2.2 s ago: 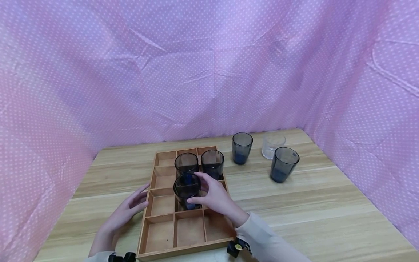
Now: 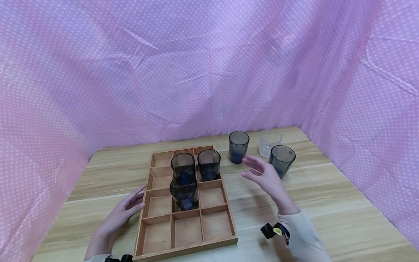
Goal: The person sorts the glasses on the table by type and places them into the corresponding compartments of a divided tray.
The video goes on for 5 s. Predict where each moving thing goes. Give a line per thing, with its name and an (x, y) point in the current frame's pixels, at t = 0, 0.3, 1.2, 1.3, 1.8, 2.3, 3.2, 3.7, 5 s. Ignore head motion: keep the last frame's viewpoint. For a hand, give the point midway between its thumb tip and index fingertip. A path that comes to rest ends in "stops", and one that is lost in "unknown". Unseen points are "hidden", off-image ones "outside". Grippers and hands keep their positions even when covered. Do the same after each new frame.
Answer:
dark grey glass tumbler: (281, 161) (281, 161) (281, 161) (281, 161) (281, 161) (281, 161) (281, 165) (278, 170) (242, 177)
right hand: (243, 165) (251, 163) (273, 153) (278, 151) (286, 150) (288, 154) (286, 158) (282, 161) (243, 170)

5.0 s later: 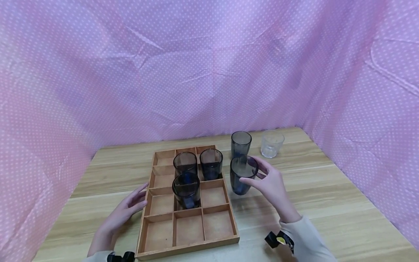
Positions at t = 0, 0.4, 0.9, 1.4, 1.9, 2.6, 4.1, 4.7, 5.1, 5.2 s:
dark grey glass tumbler: (243, 175) (236, 171) (228, 170) (220, 176) (219, 182) (216, 184) stops
right hand: (245, 168) (238, 164) (229, 164) (221, 170) (219, 175) (216, 178) (218, 179) (227, 171) (235, 161) (238, 159)

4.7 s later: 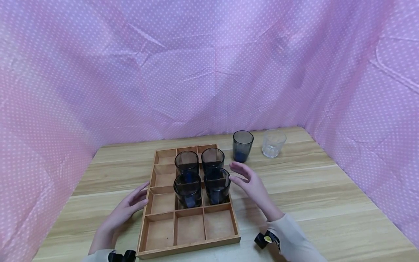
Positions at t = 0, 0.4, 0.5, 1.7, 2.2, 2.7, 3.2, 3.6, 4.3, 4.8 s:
dark grey glass tumbler: (242, 146) (242, 146) (242, 146) (242, 146) (242, 146) (242, 146) (242, 146) (243, 148) (245, 159) (247, 169)
right hand: (230, 171) (238, 162) (240, 159) (248, 133) (245, 135) (245, 138) (244, 139) (245, 142) (247, 153) (248, 163)

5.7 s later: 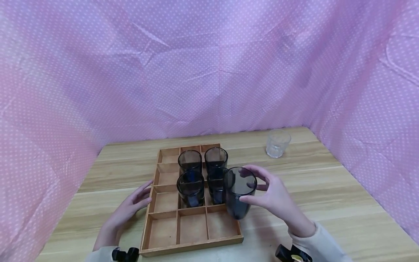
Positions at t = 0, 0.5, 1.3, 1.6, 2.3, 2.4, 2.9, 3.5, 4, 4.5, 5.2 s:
dark grey glass tumbler: (240, 191) (219, 199) (195, 209) (193, 214) (194, 217) stops
right hand: (240, 183) (219, 192) (195, 206) (193, 212) (193, 217) (193, 217) (192, 219) (190, 219) (193, 216) (208, 210) (234, 196)

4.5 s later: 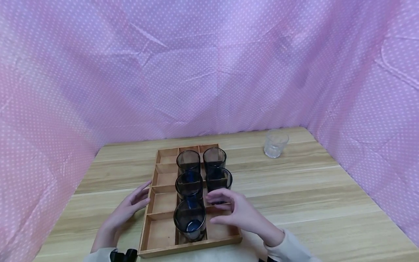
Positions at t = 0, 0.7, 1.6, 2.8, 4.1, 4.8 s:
clear glass tumbler: (276, 144) (276, 144) (276, 144) (276, 144) (274, 147) (269, 158)
right hand: (206, 210) (233, 196) (271, 153) (284, 139) (277, 140) (271, 151)

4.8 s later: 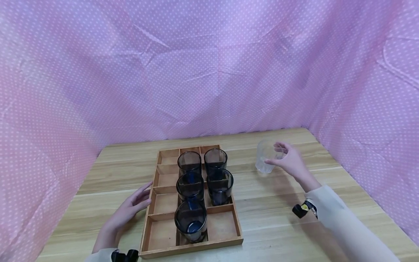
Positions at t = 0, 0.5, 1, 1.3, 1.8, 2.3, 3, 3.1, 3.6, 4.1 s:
clear glass tumbler: (268, 158) (260, 173) (251, 185) (246, 193) (238, 201) (229, 208) (226, 214) (226, 215) (224, 218) (223, 218)
right hand: (271, 152) (262, 168) (253, 182) (247, 191) (239, 201) (230, 207) (226, 214) (226, 215) (223, 218) (224, 219)

